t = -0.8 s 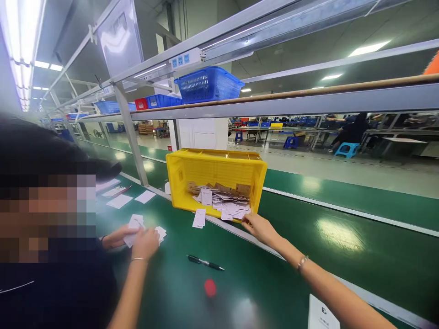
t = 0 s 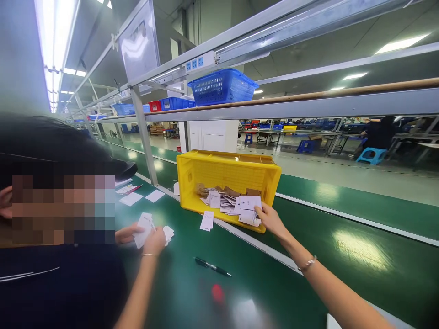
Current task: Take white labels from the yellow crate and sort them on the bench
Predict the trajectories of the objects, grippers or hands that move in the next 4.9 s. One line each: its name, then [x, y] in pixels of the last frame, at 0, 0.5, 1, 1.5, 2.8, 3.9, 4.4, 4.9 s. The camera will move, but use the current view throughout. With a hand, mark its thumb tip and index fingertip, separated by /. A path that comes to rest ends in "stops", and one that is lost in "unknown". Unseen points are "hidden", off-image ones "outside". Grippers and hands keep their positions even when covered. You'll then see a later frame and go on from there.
stack of white labels: [333, 323] [333, 323] [333, 323] [333, 323] [333, 323] [333, 323] [333, 323] outside
stack of white labels: hidden [247, 307] [261, 327] outside outside outside outside outside
handful of white labels: [248, 208] [284, 305] outside outside hidden hidden hidden hidden
left hand: [170, 235]/[169, 242] [172, 232]/[183, 236] [184, 243]/[187, 239] [183, 258]/[174, 246] outside [191, 258]/[198, 244] [199, 279]/[189, 275] outside
right hand: [255, 206]/[249, 206] [306, 308]/[285, 286] outside/[353, 321] outside outside outside outside outside

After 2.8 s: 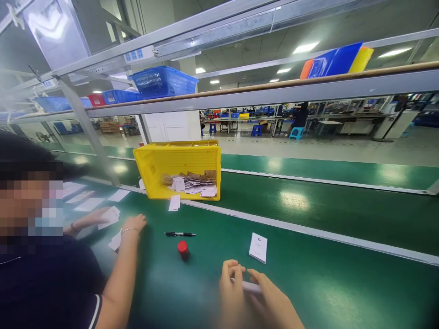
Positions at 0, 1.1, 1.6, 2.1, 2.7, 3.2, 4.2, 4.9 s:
stack of white labels: [248, 286] [253, 280] [264, 282] [289, 256] [277, 255] [275, 256] [277, 248] [275, 244]
left hand: [231, 272]/[237, 257] [156, 225]/[163, 216] [166, 240]/[159, 241] [274, 272]/[265, 231] [264, 266]/[261, 246] [264, 264]/[261, 246] [267, 260]/[267, 248] [256, 270]/[274, 256]
right hand: [252, 295]/[246, 275] [256, 281]/[247, 283] [276, 318]/[265, 267] [288, 275]/[281, 239] [275, 273]/[269, 247] [271, 266]/[269, 248] [279, 253]/[273, 253] [281, 253]/[273, 255]

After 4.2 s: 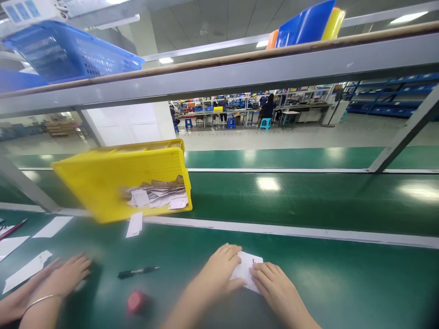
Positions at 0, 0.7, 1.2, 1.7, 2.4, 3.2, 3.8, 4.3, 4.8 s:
stack of white labels: [241, 268] [237, 260] stops
stack of white labels: [255, 271] [252, 262] [251, 270] stops
small bunch of white labels: [177, 204] [177, 204] [177, 204] [174, 201] [216, 221] [256, 270] stops
left hand: [245, 287]/[244, 269] [235, 296]/[254, 277] unknown
right hand: [258, 276]/[251, 273] [260, 273]/[252, 275] [204, 220]/[204, 224] [177, 207]/[179, 208] [222, 215]/[227, 218] [254, 262]/[262, 263] [254, 261]/[262, 264] [255, 261]/[260, 258] [256, 260]/[258, 257]

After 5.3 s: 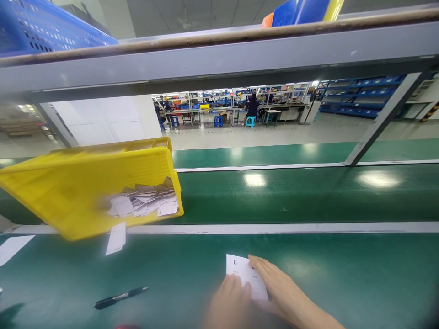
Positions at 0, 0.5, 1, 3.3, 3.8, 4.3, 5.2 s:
stack of white labels: [256, 281] [257, 283] [254, 271] outside stops
bunch of white printed labels: hidden hidden hidden [167, 207] [167, 207] [161, 202] outside
left hand: [245, 298]/[249, 285] [242, 297]/[248, 285] [235, 297]/[244, 287] unknown
right hand: [259, 296]/[248, 266] [256, 297]/[246, 271] [258, 303]/[242, 286] unknown

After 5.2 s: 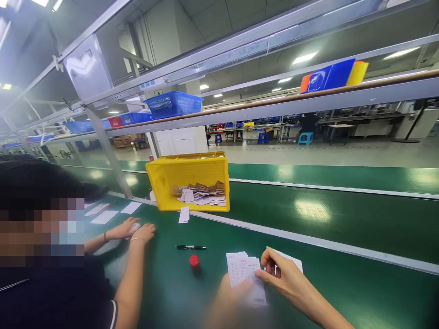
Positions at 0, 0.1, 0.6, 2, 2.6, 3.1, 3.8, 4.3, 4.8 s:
bunch of white printed labels: [245, 276] [247, 285] [243, 294] [225, 301] [226, 304] [234, 308] [231, 303] [232, 303] [228, 304]
left hand: [250, 282]/[256, 271] [257, 294]/[260, 281] [240, 295]/[243, 288] [228, 299]/[226, 288] [231, 302]/[232, 292] [250, 315]/[253, 310] [243, 307]/[241, 299] [240, 304]/[239, 299] [235, 304]/[235, 293]
right hand: [257, 267]/[265, 270] [257, 275]/[268, 283] [265, 281]/[275, 297] [273, 315]/[285, 317] [274, 317]/[286, 323] [262, 294]/[274, 315] [266, 295]/[274, 315] [271, 312]/[281, 320] [278, 323]/outside

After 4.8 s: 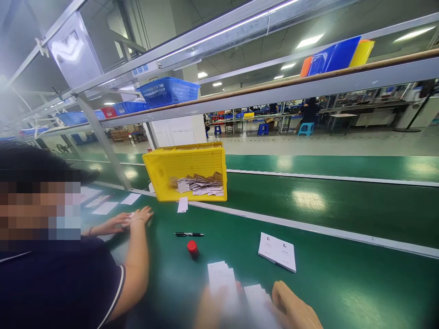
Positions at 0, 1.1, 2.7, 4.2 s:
pile of white printed labels: [261, 306] [260, 303] [261, 305] [250, 293]
left hand: [229, 283]/[230, 274] [234, 284]/[240, 287] [236, 283]/[239, 284] [226, 275]/[232, 277]
right hand: [269, 299]/[280, 305] [259, 281]/[269, 301] [270, 300]/[279, 305] [257, 312]/[249, 306]

